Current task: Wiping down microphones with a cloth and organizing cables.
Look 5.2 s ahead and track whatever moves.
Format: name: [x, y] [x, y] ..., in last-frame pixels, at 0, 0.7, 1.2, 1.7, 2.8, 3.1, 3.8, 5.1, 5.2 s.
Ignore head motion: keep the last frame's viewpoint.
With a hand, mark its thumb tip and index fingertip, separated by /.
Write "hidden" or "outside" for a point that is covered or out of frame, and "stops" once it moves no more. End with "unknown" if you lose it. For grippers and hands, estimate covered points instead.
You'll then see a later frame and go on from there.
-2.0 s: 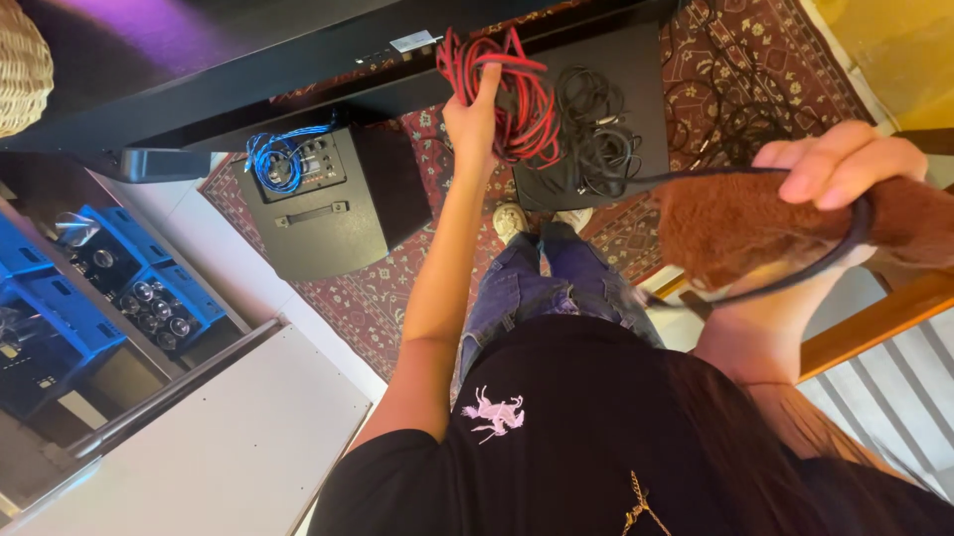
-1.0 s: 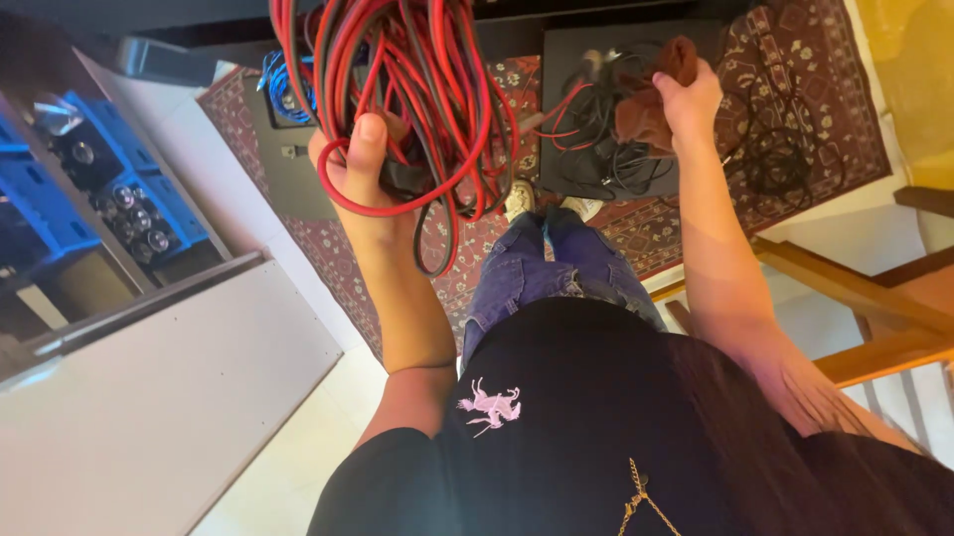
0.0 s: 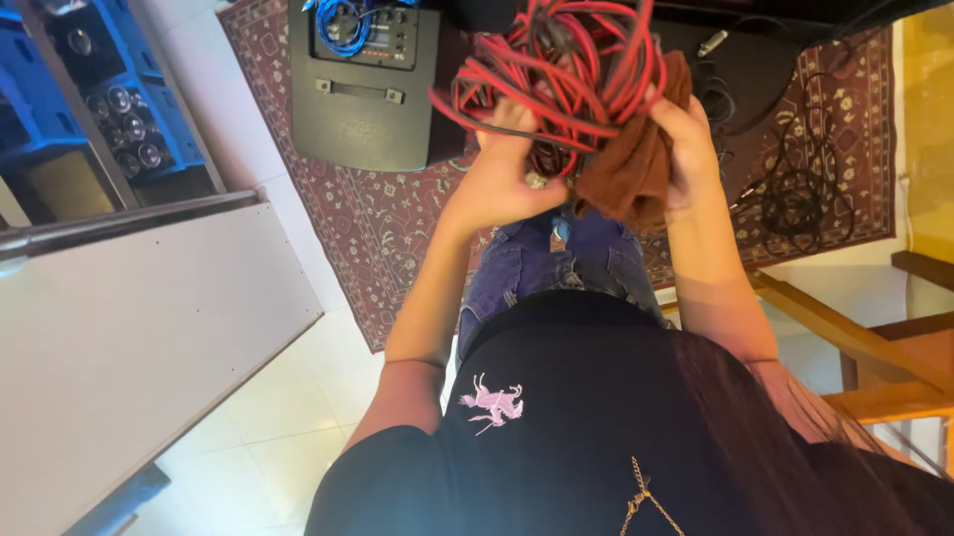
red and black audio cable: [559, 77] [496, 101] [541, 81] [574, 96] [525, 139] [523, 145] [496, 128] [504, 132] [512, 125]
brown cloth: [634, 161] [601, 230] [611, 183] [644, 182] [592, 229] [617, 215] [586, 238] [622, 180] [654, 154]
left hand: [563, 181]/[565, 108] [502, 93]/[533, 82] [564, 132]/[546, 81] [533, 139]/[526, 106] [519, 134]/[550, 114] [530, 185]/[533, 155] [554, 170]/[535, 146] [524, 169]/[517, 151] [519, 183]/[514, 158]
right hand: [655, 94]/[642, 68] [603, 223]/[586, 103] [610, 141]/[603, 84] [649, 137]/[618, 60] [581, 202]/[590, 159] [626, 174]/[610, 137] [564, 227]/[546, 139] [607, 160]/[610, 128] [647, 131]/[654, 102]

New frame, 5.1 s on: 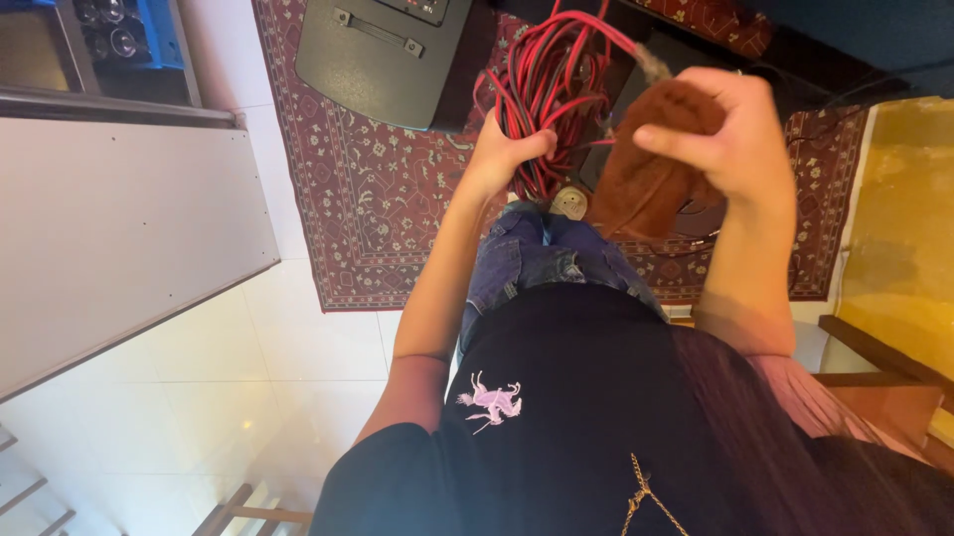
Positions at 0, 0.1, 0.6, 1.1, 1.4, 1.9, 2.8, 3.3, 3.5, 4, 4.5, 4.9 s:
red and black audio cable: [544, 92] [554, 87] [570, 83] [530, 71] [570, 101] [594, 88] [611, 65] [655, 98] [652, 102] [699, 95] [647, 100] [641, 113]
brown cloth: [651, 164] [685, 147] [627, 227] [621, 169] [700, 158] [665, 205] [627, 220] [656, 219] [658, 223] [671, 215] [650, 240] [633, 230]
left hand: [549, 139]/[546, 119] [542, 151]/[542, 125] [557, 156]/[555, 96] [542, 115]/[527, 82] [547, 151]/[549, 114] [582, 161]/[569, 100] [596, 133]/[616, 82] [523, 147]/[496, 58] [573, 200]/[543, 84] [549, 184]/[558, 149] [588, 149]/[594, 135] [549, 175]/[608, 114]
right hand: [643, 140]/[652, 109] [684, 122]/[698, 96] [634, 207]/[642, 165] [638, 143]/[643, 116] [779, 105]/[753, 51] [716, 180]/[698, 101] [664, 134]/[598, 135] [687, 144]/[693, 89] [688, 155]/[694, 99] [699, 147]/[710, 99] [624, 185]/[651, 111] [653, 163]/[654, 109]

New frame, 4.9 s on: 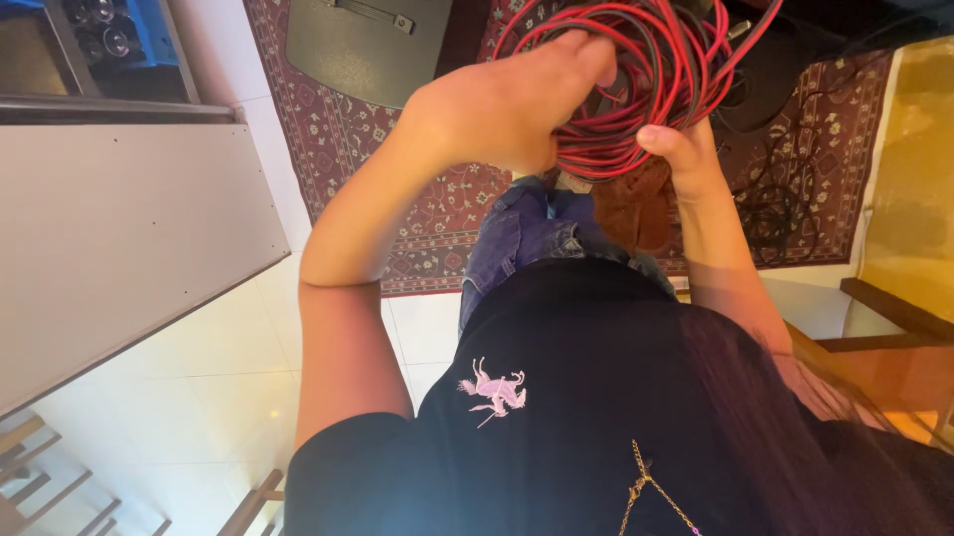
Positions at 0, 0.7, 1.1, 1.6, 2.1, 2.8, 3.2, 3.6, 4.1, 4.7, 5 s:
red and black audio cable: [634, 82] [620, 71] [599, 65] [670, 22] [584, 39] [558, 80] [591, 78] [485, 52] [414, 13] [465, 22] [441, 66]
brown cloth: [634, 205] [625, 213] [625, 194] [665, 146] [652, 118] [640, 153] [655, 178] [530, 187] [443, 138] [622, 245] [639, 226]
left hand: [540, 154]/[596, 86] [580, 143]/[605, 106] [492, 124]/[481, 101] [602, 148]/[599, 106] [564, 163]/[559, 155] [557, 181]/[556, 169] [518, 129]/[502, 104] [497, 160]/[485, 82] [418, 82]/[432, 57] outside outside
right hand: [650, 135]/[650, 77] [645, 137]/[641, 75] [637, 113]/[627, 61] [753, 16]/outside [685, 13]/[667, 37] [656, 58]/[632, 81] [676, 112]/[628, 94] [491, 150]/[490, 73] [423, 91]/[435, 39] [601, 150]/[593, 142] [683, 153]/[680, 144]

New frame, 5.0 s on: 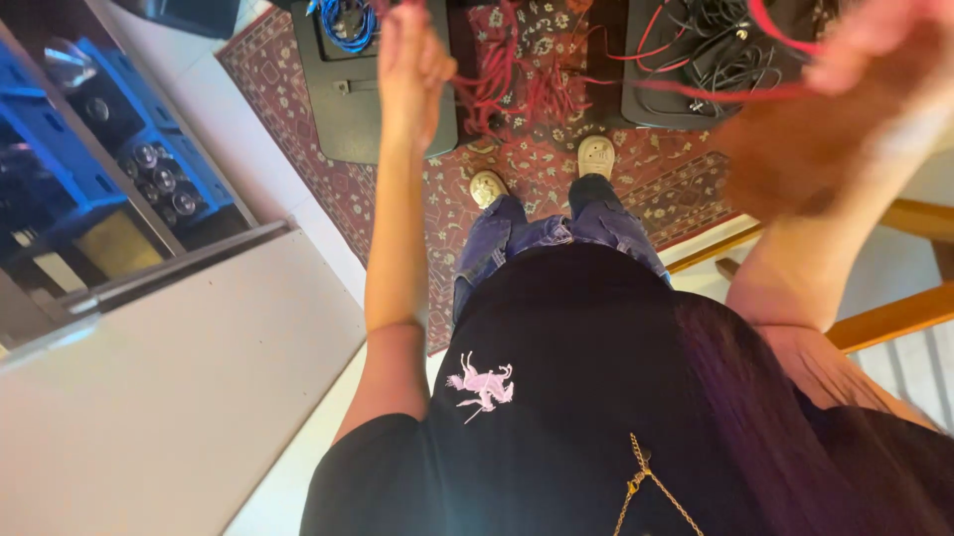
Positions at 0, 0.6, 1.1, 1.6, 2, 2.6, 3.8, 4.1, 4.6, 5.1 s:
red and black audio cable: [522, 82] [538, 121] [542, 127] [548, 139] [504, 136] [527, 79] [549, 139] [626, 37] [564, 140] [479, 151]
brown cloth: [805, 146] [663, 131] [613, 140] [582, 158] [606, 225] [695, 121] [606, 134] [599, 56] [581, 34] [535, 166]
left hand: [397, 14]/[412, 24] [474, 66]/[468, 93] [464, 205]/[462, 168] [432, 1]/[469, 77] outside/[311, 17] [346, 106]/[367, 92] [519, 41]/[545, 51] [576, 112]/[607, 143] [547, 130]/[543, 114] [392, 129]/[426, 97]
right hand: [839, 46]/[823, 41] [616, 76]/[625, 66] [553, 93]/[563, 111] [580, 166]/[633, 7] [557, 219]/[537, 200] [692, 70]/[687, 69] [615, 150]/[625, 24] outside [596, 1]/outside [562, 165]/[514, 144]

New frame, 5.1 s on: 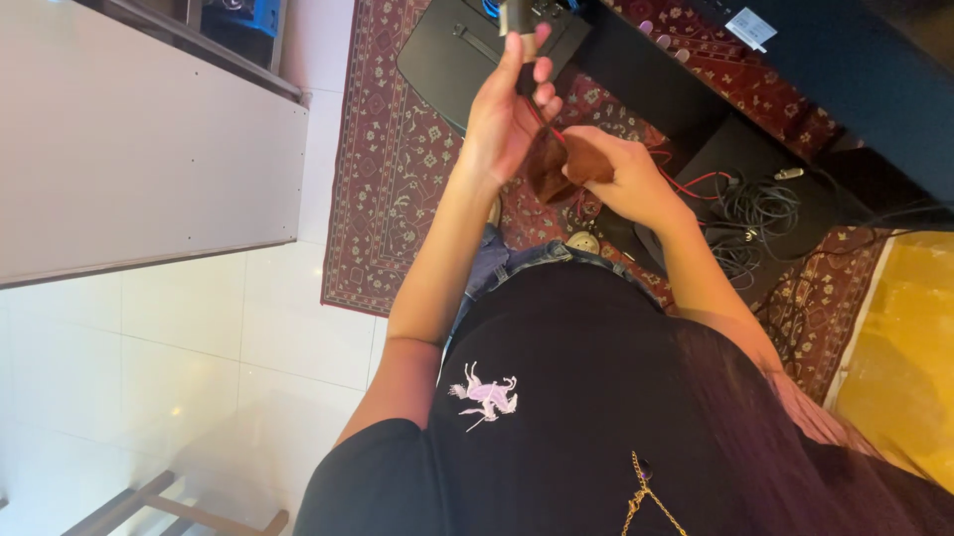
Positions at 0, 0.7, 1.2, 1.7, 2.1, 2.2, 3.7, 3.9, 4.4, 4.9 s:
red and black audio cable: [540, 116] [611, 125] [572, 100] [504, 96] [475, 120] [492, 123] [495, 99] [492, 119] [441, 80] [467, 118]
brown cloth: [566, 164] [613, 139] [613, 103] [564, 123] [552, 159] [559, 148] [583, 151] [569, 149] [567, 163] [562, 174]
left hand: [498, 40]/[538, 43] [612, 157]/[595, 75] [589, 135]/[545, 43] [531, 77]/[556, 47] [402, 33]/[464, 40] [451, 66]/[512, 63] [437, 84]/[500, 69] [516, 120]/[560, 91] [428, 95]/[459, 63] [386, 81]/[431, 85]
right hand: [583, 181]/[567, 133] [682, 128]/[602, 82] [621, 114]/[605, 69] [533, 155]/[553, 79] [547, 176]/[543, 119] [544, 171]/[549, 112] [567, 150]/[572, 120] [544, 160]/[547, 117] [554, 176]/[551, 147] [552, 182]/[549, 144]

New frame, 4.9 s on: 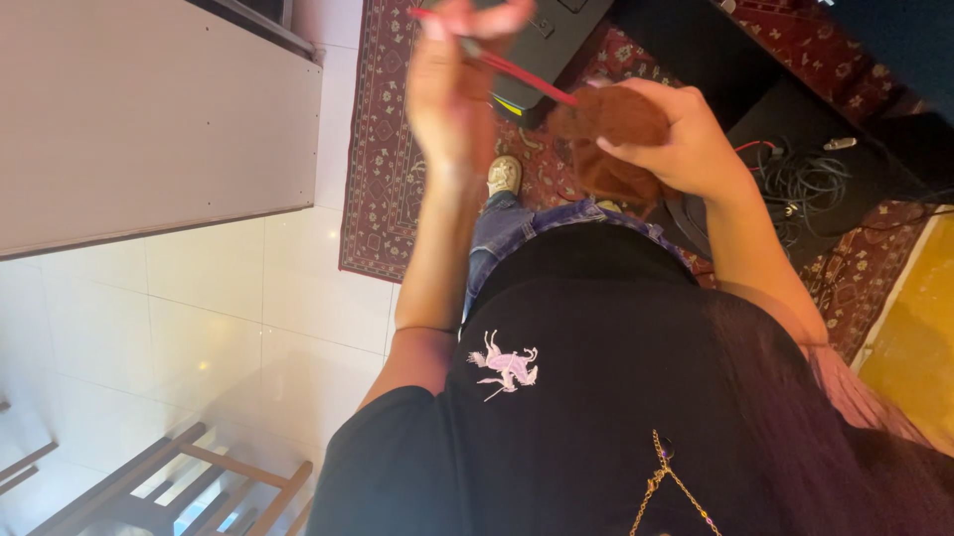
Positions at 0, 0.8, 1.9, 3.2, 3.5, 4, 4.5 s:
red and black audio cable: [514, 71] [484, 72] [516, 89] [565, 70] [510, 33] [545, 82] [546, 81]
brown cloth: [614, 137] [615, 141] [606, 147] [638, 109] [654, 110] [635, 123] [641, 131]
left hand: [428, 28]/[478, 33] [362, 33]/[410, 23] [556, 105]/[587, 84] [567, 78]/[616, 52] [356, 31]/outside [541, 72]/[578, 49] [591, 87]/[648, 48]
right hand: [603, 146]/[602, 102] [602, 155]/[597, 106] [595, 152]/[593, 97] [614, 126]/[640, 58] [630, 131]/[647, 70] [616, 145]/[625, 84] [628, 143]/[632, 94]

